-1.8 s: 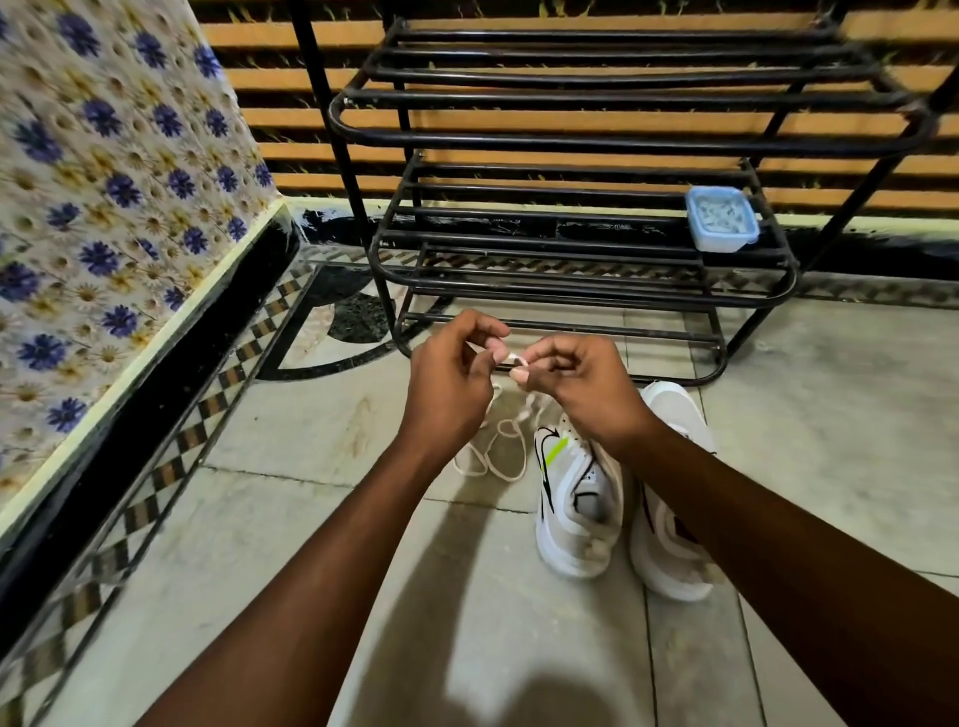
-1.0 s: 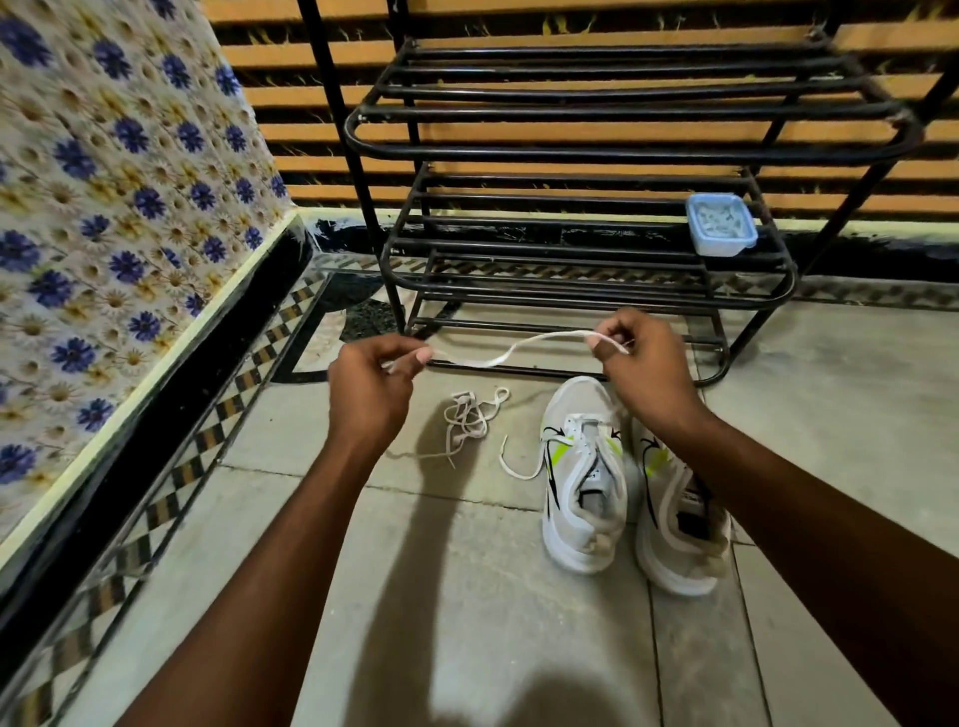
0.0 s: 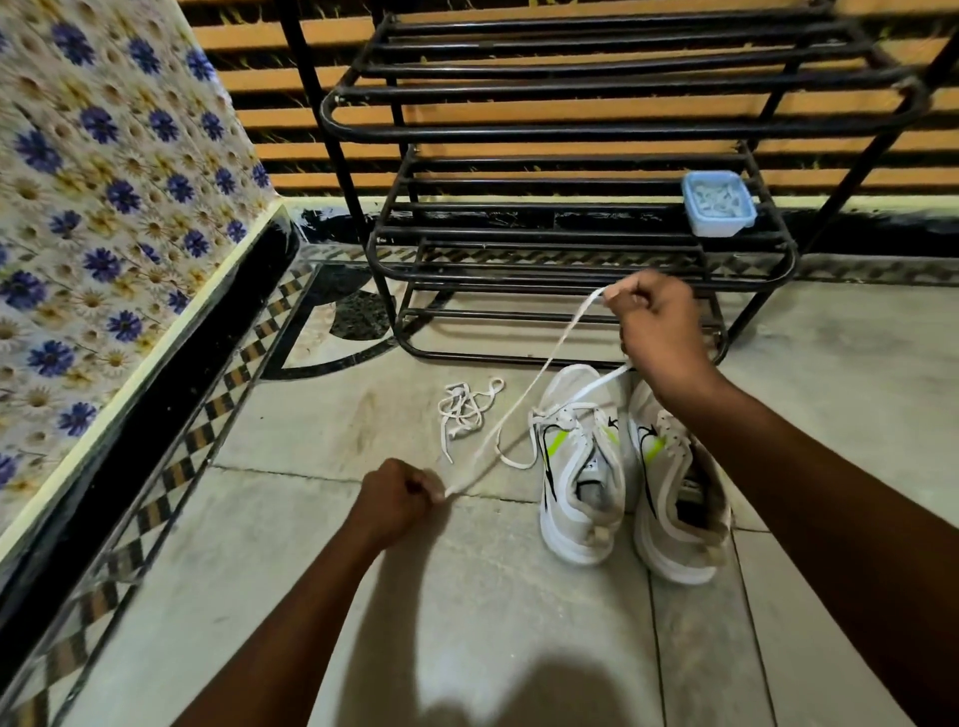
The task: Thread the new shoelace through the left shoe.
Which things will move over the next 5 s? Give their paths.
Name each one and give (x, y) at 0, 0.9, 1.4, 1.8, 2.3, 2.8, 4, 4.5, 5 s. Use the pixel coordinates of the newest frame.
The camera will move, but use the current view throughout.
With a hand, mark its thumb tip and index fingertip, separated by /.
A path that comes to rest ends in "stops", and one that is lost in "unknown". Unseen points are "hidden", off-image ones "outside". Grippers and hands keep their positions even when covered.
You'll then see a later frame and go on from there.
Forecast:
white shoelace: (551, 357) (509, 464) (513, 433) (529, 439) (510, 511) (505, 523) (463, 479) stops
left hand: (435, 500)/(439, 507) (497, 466)/(497, 440) (474, 469)/(470, 461) (502, 467)/(505, 489) (526, 435)/(533, 466) (558, 388)/(557, 394) (581, 416)/(582, 418) (589, 416)/(597, 418) (580, 422)/(597, 424)
right hand: (609, 293)/(601, 301) (565, 356)/(573, 363) (584, 345)/(582, 353) (609, 335)/(607, 341) (603, 360)/(597, 367) (595, 373)/(584, 372) (608, 438)/(615, 432) (625, 438)/(621, 417) (616, 442)/(616, 423)

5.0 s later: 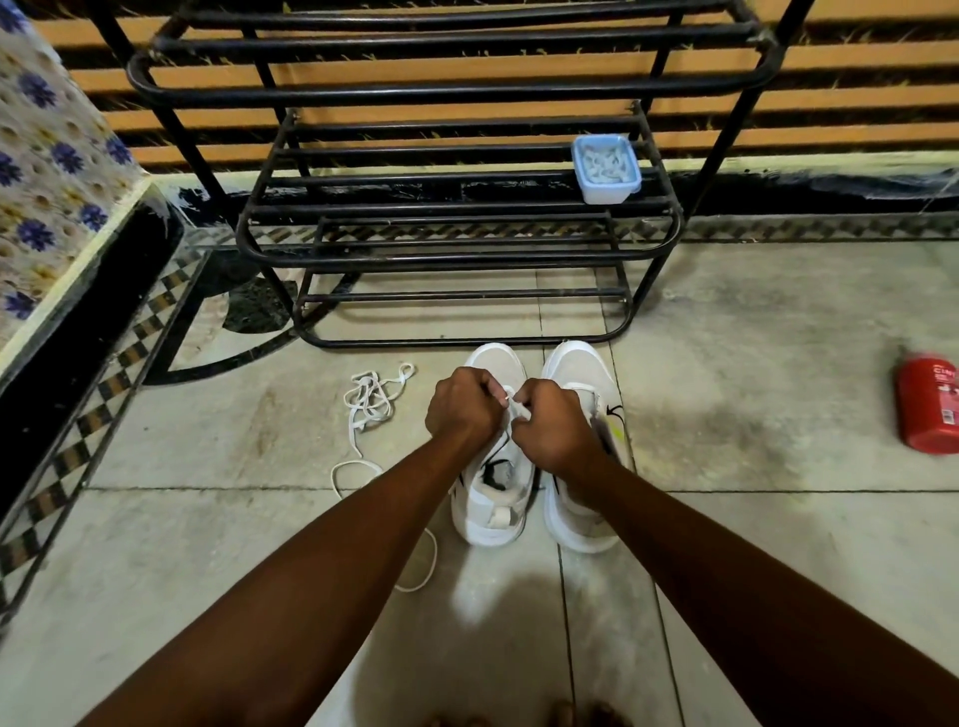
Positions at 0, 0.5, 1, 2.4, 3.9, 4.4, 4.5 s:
white shoelace: (367, 474) (365, 471) (364, 474) (363, 469) (366, 466) (513, 392) (532, 381)
right hand: (520, 420)/(521, 400) (525, 423)/(524, 402) (521, 426)/(520, 409) (527, 385)/(516, 373) (544, 398)/(527, 381) (596, 359)/(587, 359) (653, 343)/(642, 343)

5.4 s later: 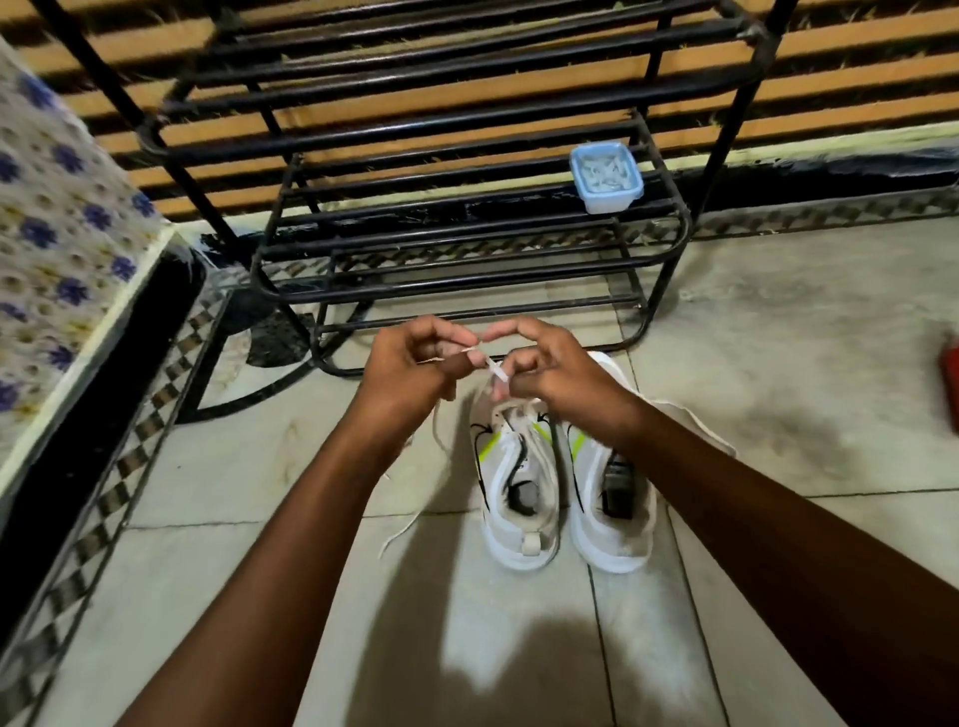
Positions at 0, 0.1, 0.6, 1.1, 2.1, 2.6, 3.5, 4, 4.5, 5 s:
white shoelace: (491, 366) (486, 371) (506, 386) (500, 349) (646, 402) (628, 396) (616, 396) (619, 395) (618, 395) (603, 386)
left hand: (476, 357)/(472, 350) (445, 367)/(449, 366) (359, 442)/(363, 447) (475, 353)/(472, 358) (521, 457)/(500, 439) (484, 453)/(489, 419) (485, 464)/(497, 426) (493, 458)/(498, 421) (490, 419)/(492, 419) (483, 411)/(487, 406)
right hand: (505, 392)/(483, 346) (493, 366)/(493, 361) (584, 326)/(588, 335) (527, 344)/(526, 358) (518, 409)/(505, 414) (521, 416)/(519, 425) (522, 409)/(507, 408) (517, 411)/(508, 395) (521, 425)/(508, 390) (525, 453)/(525, 457)

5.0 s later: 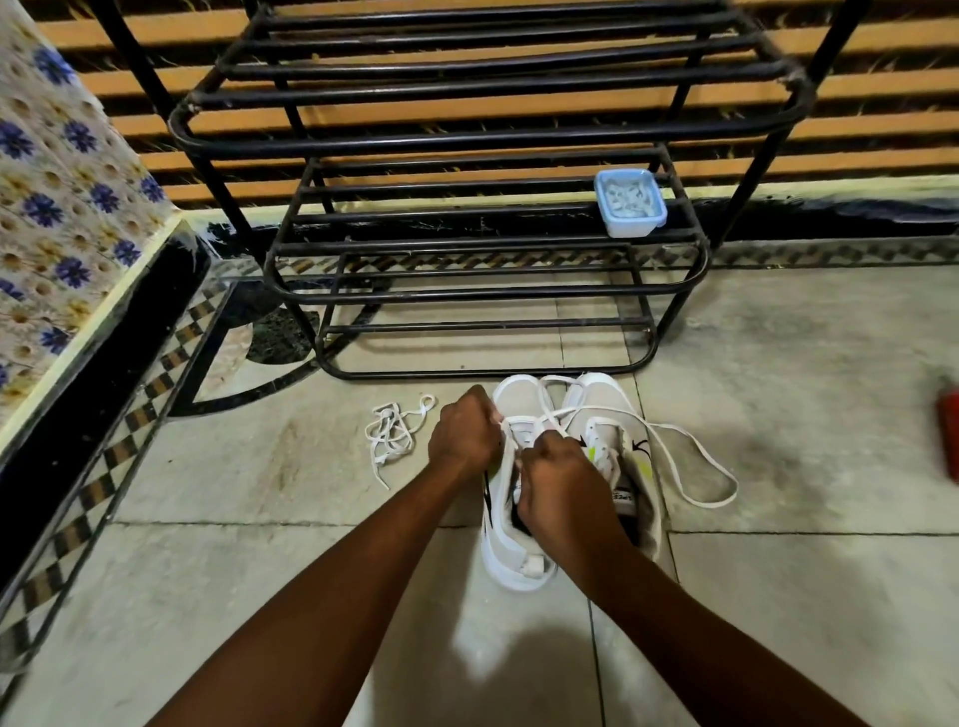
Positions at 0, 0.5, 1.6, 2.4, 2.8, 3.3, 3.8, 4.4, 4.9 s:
white shoelace: (614, 411) (545, 401) (533, 426) (521, 419) (502, 394) (558, 336) (569, 248) (557, 212) (548, 191)
left hand: (491, 426)/(495, 422) (365, 278)/(373, 271) (466, 356)/(462, 332) (503, 352)/(497, 361) (497, 300)/(506, 308) (503, 133)/(502, 170) outside outside outside
right hand: (534, 474)/(534, 478) (534, 513)/(527, 502) (530, 506)/(530, 504) (567, 427)/(556, 394) (545, 418)/(544, 411) (613, 222)/(596, 226) outside outside outside

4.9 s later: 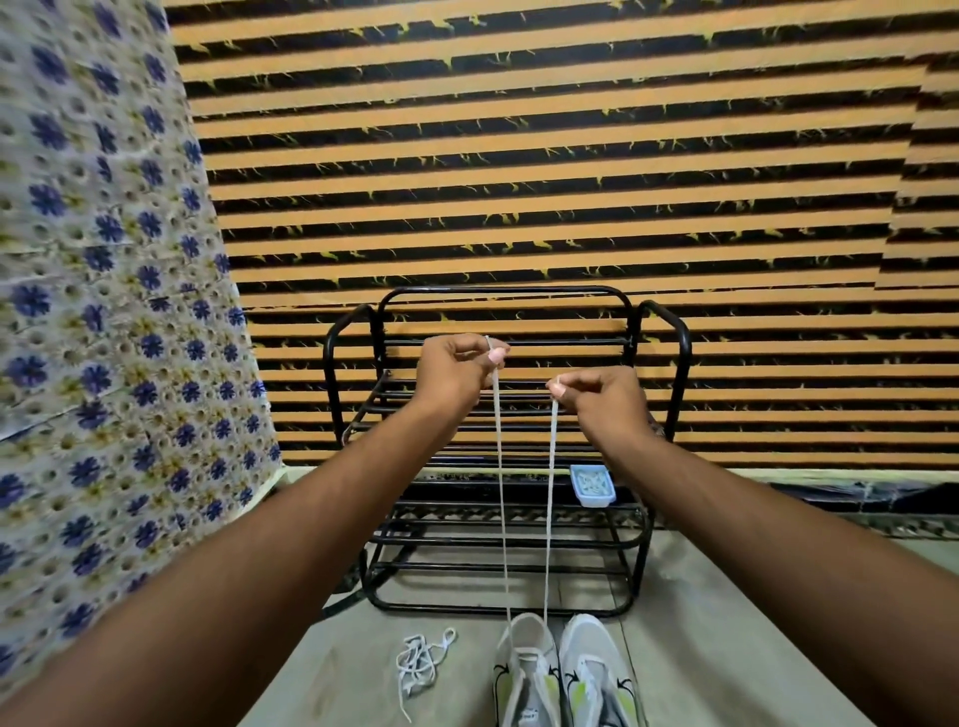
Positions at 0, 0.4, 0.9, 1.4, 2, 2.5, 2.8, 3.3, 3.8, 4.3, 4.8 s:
white shoelace: (526, 502) (529, 502) (531, 498) (530, 528) (526, 640) (538, 651) (530, 655) (532, 653) (537, 655) (524, 641) (536, 540)
white sneaker with neon accents: (527, 679) (527, 679) (527, 679) (527, 679) (527, 679) (528, 707) (526, 706) (526, 703) (527, 700) (536, 687) (536, 687)
left hand: (494, 353)/(504, 356) (519, 349)/(518, 362) (522, 350)/(521, 362) (529, 397)/(518, 392) (494, 573)/(508, 576) (526, 678)/(516, 647) (535, 695)/(515, 654) (532, 693)/(505, 651) (534, 696)/(508, 649) (506, 592)/(515, 575) (520, 428)/(523, 428)
right hand: (551, 386)/(552, 380) (544, 386)/(554, 373) (548, 387)/(558, 376) (571, 393)/(573, 389) (570, 545)/(564, 549) (552, 658)/(550, 658) (558, 660)/(554, 656) (563, 643)/(557, 640) (574, 641)/(566, 640) (571, 577)/(555, 576) (553, 429)/(552, 424)

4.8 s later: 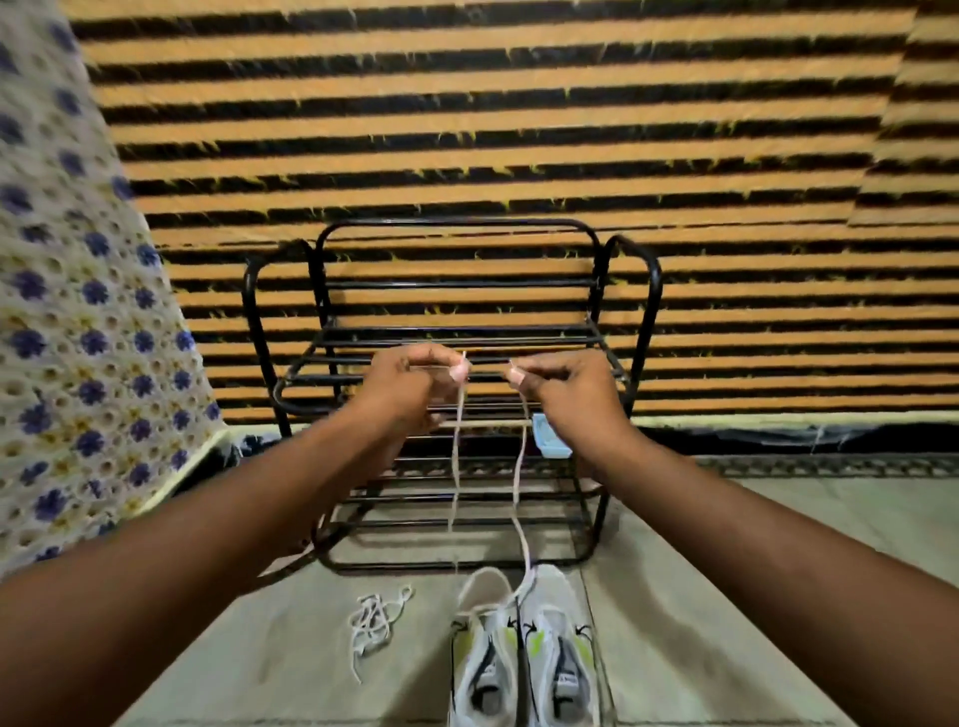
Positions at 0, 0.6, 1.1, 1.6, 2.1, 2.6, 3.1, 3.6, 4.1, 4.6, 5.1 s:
white shoelace: (487, 495) (484, 466) (481, 464) (484, 466) (483, 464) (485, 465) (487, 480) (489, 611) (492, 602) (488, 612) (470, 613)
white sneaker with neon accents: (485, 657) (485, 657) (485, 657) (485, 657) (485, 657) (485, 657) (485, 657) (485, 657) (485, 657) (479, 632) (472, 636)
left hand: (469, 369)/(473, 370) (465, 316)/(462, 313) (472, 309)/(469, 311) (476, 302)/(474, 304) (477, 305)/(474, 305) (480, 308)/(477, 306) (474, 313)/(474, 315) (471, 504)/(464, 509) (456, 641)/(463, 637) (492, 657)/(474, 618) (454, 660)/(471, 632)
right hand: (508, 371)/(507, 365) (508, 299)/(513, 285) (491, 299)/(503, 287) (496, 298)/(506, 284) (493, 296)/(505, 284) (493, 298)/(504, 287) (523, 319)/(530, 306) (547, 483)/(540, 486) (525, 590)/(508, 595) (504, 607)/(485, 595) (488, 608)/(477, 604)

